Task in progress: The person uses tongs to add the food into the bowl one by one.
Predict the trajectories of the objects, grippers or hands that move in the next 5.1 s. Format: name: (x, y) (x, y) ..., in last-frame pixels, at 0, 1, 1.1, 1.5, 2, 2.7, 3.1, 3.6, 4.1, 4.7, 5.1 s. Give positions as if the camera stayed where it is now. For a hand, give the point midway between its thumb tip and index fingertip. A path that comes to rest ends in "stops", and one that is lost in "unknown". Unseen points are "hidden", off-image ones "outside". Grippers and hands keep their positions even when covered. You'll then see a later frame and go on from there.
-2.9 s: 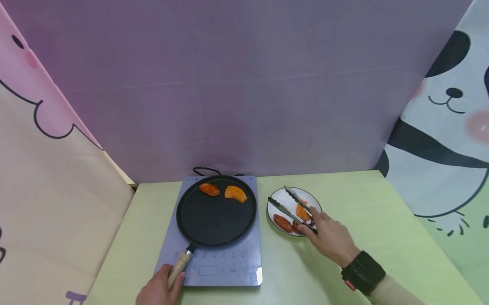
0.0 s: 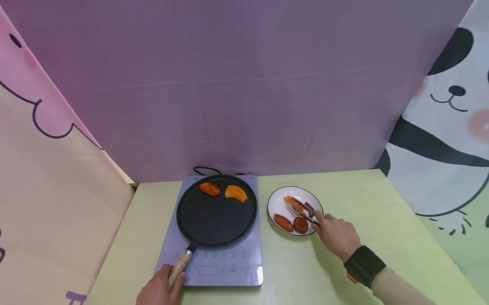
metal tongs: (304, 212) (303, 209) (302, 209) (302, 205) (298, 201) (273, 195) (250, 197) (226, 201) (217, 205) (213, 207) (212, 208)
orange pumpkin slice: (295, 205) (293, 202) (293, 202) (292, 195) (287, 190) (260, 185) (236, 187) (212, 194) (203, 202) stops
right hand: (315, 222) (312, 219) (312, 219) (313, 214) (310, 211) (284, 203) (263, 203) (239, 207) (228, 209) (223, 210) (221, 210)

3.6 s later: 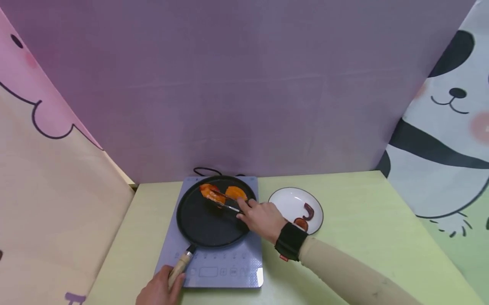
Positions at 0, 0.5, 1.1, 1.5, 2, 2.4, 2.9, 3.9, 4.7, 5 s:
metal tongs: (227, 202) (217, 206) (213, 208) (212, 209) (214, 210) (214, 209) (216, 208) (257, 206) (284, 215) (298, 218)
orange pumpkin slice: (213, 195) (204, 203) stops
right hand: (239, 208) (228, 211) (224, 211) (222, 211) (225, 213) (225, 212) (226, 211) (267, 213) (295, 223) (306, 225)

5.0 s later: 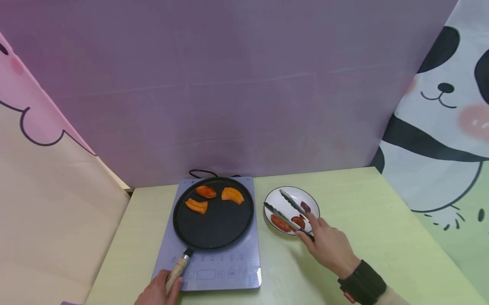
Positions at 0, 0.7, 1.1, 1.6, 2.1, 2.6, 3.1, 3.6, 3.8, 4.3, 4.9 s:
metal tongs: (294, 217) (314, 216) (315, 216) (311, 214) (307, 209) (308, 211) (306, 210) (304, 206) (304, 208) (306, 206) (301, 208)
curved dark purple food piece: (306, 208) (306, 208) (306, 208) (304, 209) (299, 205) (297, 205) (294, 204) (291, 201) (290, 202) (280, 201) (280, 201)
right hand: (303, 224) (325, 228) (326, 229) (322, 227) (318, 218) (319, 221) (317, 221) (316, 219) (315, 221) (316, 218) (311, 217)

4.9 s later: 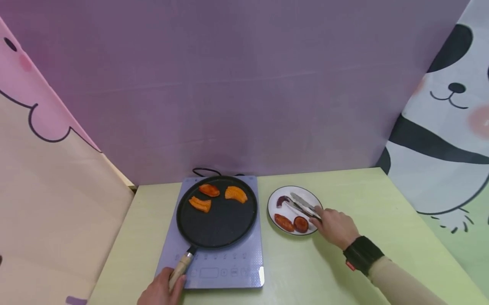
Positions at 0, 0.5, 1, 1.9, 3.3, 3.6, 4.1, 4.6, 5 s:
metal tongs: (305, 208) (303, 206) (298, 211) (299, 208) (252, 216) (251, 215) (252, 216) (251, 215) (256, 217)
curved dark purple food piece: (282, 200) (282, 200) (283, 204) (284, 197) (234, 208) stops
right hand: (315, 218) (313, 218) (309, 222) (310, 220) (267, 224) stops

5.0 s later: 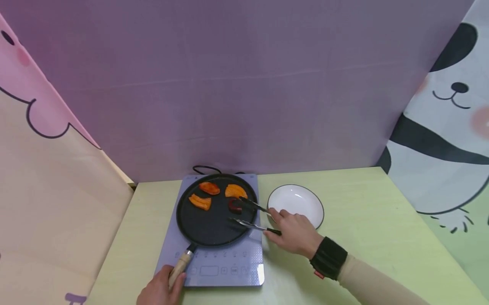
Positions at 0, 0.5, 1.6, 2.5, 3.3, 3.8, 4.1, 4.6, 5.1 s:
metal tongs: (257, 216) (272, 210) (299, 223) (295, 218) (294, 210) (288, 202) (272, 201) (244, 209) (216, 218)
reddish chicken wing: (284, 220) (284, 220) (285, 222) (283, 213) (281, 206) (273, 195) (257, 195) (228, 204) (202, 217)
right hand: (268, 222) (287, 220) (311, 231) (306, 227) (306, 222) (300, 214) (286, 213) (259, 218) (232, 225)

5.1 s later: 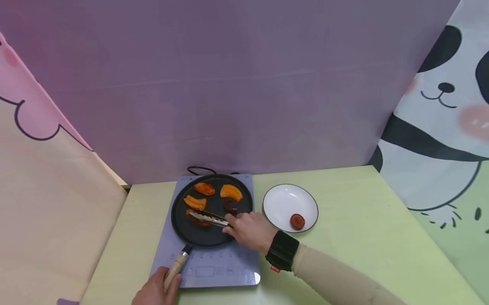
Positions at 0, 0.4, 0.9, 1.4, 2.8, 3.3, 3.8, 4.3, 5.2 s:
metal tongs: (212, 219) (202, 221) (205, 219) (205, 221) (214, 217) (244, 211) (270, 211) (292, 215) (312, 226)
reddish chicken wing: (197, 218) (189, 221) (186, 218) stops
right hand: (228, 225) (219, 229) (218, 226) (219, 225) (230, 224) (258, 218) (283, 220) (306, 223) (326, 238)

